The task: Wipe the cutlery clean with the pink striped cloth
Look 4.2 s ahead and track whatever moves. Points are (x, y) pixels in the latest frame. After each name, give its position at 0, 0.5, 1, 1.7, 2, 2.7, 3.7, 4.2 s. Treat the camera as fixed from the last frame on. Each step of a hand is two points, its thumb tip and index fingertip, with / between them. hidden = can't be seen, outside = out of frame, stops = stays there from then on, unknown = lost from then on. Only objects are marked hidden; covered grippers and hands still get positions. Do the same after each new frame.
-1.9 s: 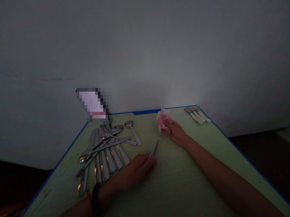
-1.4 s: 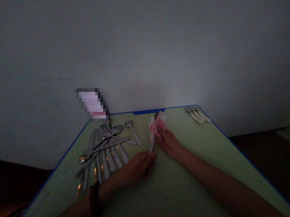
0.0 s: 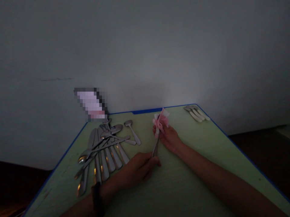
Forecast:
round-bowled steel spoon: (158, 137) (155, 131) (157, 137) (156, 131) (152, 127) (152, 126) (151, 128) (153, 131)
pink and white striped cloth: (161, 121) (156, 125) (160, 125) (158, 124) (156, 126) (152, 129) (150, 131) (153, 129)
left hand: (157, 158)/(156, 170) (156, 153)/(156, 165) (158, 160)/(153, 175) (156, 153)/(155, 166) (153, 149)/(155, 159) (151, 147)/(152, 158) (152, 147)/(153, 157) (156, 153)/(154, 167)
right hand: (161, 121)/(156, 122) (157, 125)/(151, 128) (159, 123)/(156, 123) (158, 124)/(152, 127) unknown

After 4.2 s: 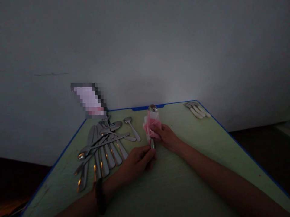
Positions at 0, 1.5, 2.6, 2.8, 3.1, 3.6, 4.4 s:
round-bowled steel spoon: (152, 128) (149, 127) (154, 135) stops
pink and white striped cloth: (152, 126) (149, 127) (163, 117) (159, 118) (160, 119) stops
left hand: (156, 150)/(154, 163) (152, 147)/(152, 157) (153, 150)/(152, 164) (152, 151)/(149, 170) (151, 147)/(156, 155) (153, 149)/(157, 150) (152, 148)/(156, 150)
right hand: (152, 127)/(150, 130) (149, 129)/(148, 134) (168, 114)/(162, 113) (160, 118)/(159, 119) (157, 123)/(157, 121) (158, 119)/(155, 120) (159, 125)/(156, 122)

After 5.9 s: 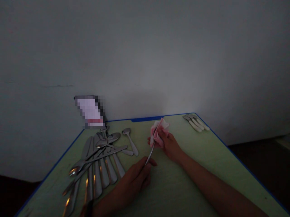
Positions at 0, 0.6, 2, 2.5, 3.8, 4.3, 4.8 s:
round-bowled steel spoon: (153, 146) (153, 147) (152, 147) (153, 149) (151, 152) (153, 151) (154, 146)
pink and white striped cloth: (159, 132) (159, 133) (156, 131) (159, 133) (156, 140) (160, 134) (158, 136)
left hand: (151, 165)/(155, 169) (150, 164)/(155, 167) (152, 166)/(157, 168) (151, 171)/(157, 175) (149, 177)/(150, 187) (151, 172)/(155, 176) (152, 172)/(159, 176)
right hand: (160, 130)/(153, 134) (159, 136)/(156, 136) (160, 131)/(158, 131) (158, 135)/(159, 137) (154, 137)/(150, 139) (159, 132)/(156, 132) (157, 135)/(154, 133)

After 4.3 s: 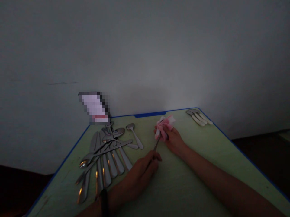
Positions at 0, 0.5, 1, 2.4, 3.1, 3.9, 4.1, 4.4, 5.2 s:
round-bowled steel spoon: (157, 143) (159, 139) (163, 132) (162, 133) (162, 134) (161, 136) (158, 134) (153, 126) (159, 126)
pink and white striped cloth: (164, 128) (162, 130) (165, 126) (162, 127) (162, 127) (161, 131) (158, 134) (160, 134) (165, 135)
left hand: (156, 162)/(161, 166) (158, 163)/(164, 167) (159, 163)/(164, 165) (152, 144)/(153, 144) (151, 118)/(151, 115) (155, 119)/(156, 119) (152, 115)/(151, 120) (148, 109)/(152, 104) (156, 118)/(160, 105)
right hand: (163, 126)/(160, 125) (161, 128)/(158, 127) (163, 126)/(159, 126) (161, 129)/(159, 132) (161, 129)/(159, 133) (160, 132)/(156, 137) (158, 135)/(156, 142) (160, 135)/(159, 142) (164, 136)/(159, 138)

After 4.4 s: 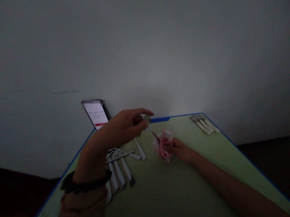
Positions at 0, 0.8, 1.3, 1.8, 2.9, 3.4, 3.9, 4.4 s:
round-bowled steel spoon: (157, 138) (163, 139) (164, 142) (165, 145) (168, 147) (168, 150) (167, 155) (152, 131)
pink and white striped cloth: (164, 145) (169, 147) (168, 147) (170, 146) (169, 145) (167, 144) (165, 146) (162, 145)
left hand: (150, 122)/(155, 115) (159, 133)/(164, 117) (163, 139)/(167, 123) (166, 145)/(170, 128) (163, 136)/(177, 126) (159, 128)/(162, 130) (158, 134)/(157, 141) (141, 108)/(142, 110)
right hand: (164, 147)/(163, 154) (168, 149)/(162, 150) (168, 150)/(162, 151) (169, 151)/(163, 149) (169, 149)/(163, 148) (167, 146)/(166, 151) (162, 144)/(162, 152) (161, 148)/(161, 153)

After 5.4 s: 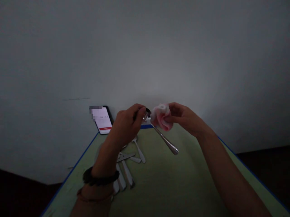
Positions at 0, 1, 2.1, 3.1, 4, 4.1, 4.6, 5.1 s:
round-bowled steel spoon: (159, 133) (159, 139) (157, 131) (160, 129) (159, 125) (155, 123) (150, 114) (133, 106)
pink and white striped cloth: (162, 117) (157, 141) (160, 135) (161, 136) (173, 137) (175, 135) (172, 134) (171, 115)
left hand: (145, 111)/(147, 114) (149, 115)/(149, 119) (149, 115)/(150, 119) (154, 116)/(155, 119) (143, 111)/(144, 112) (138, 109)/(139, 110) (156, 117)/(160, 119) (140, 109)/(142, 116)
right hand: (166, 120)/(163, 110) (162, 130)/(155, 135) (163, 127)/(163, 128) (157, 129)/(162, 125) (164, 133)/(175, 138) (167, 132)/(176, 138) (165, 127)/(173, 134) (175, 106)/(164, 116)

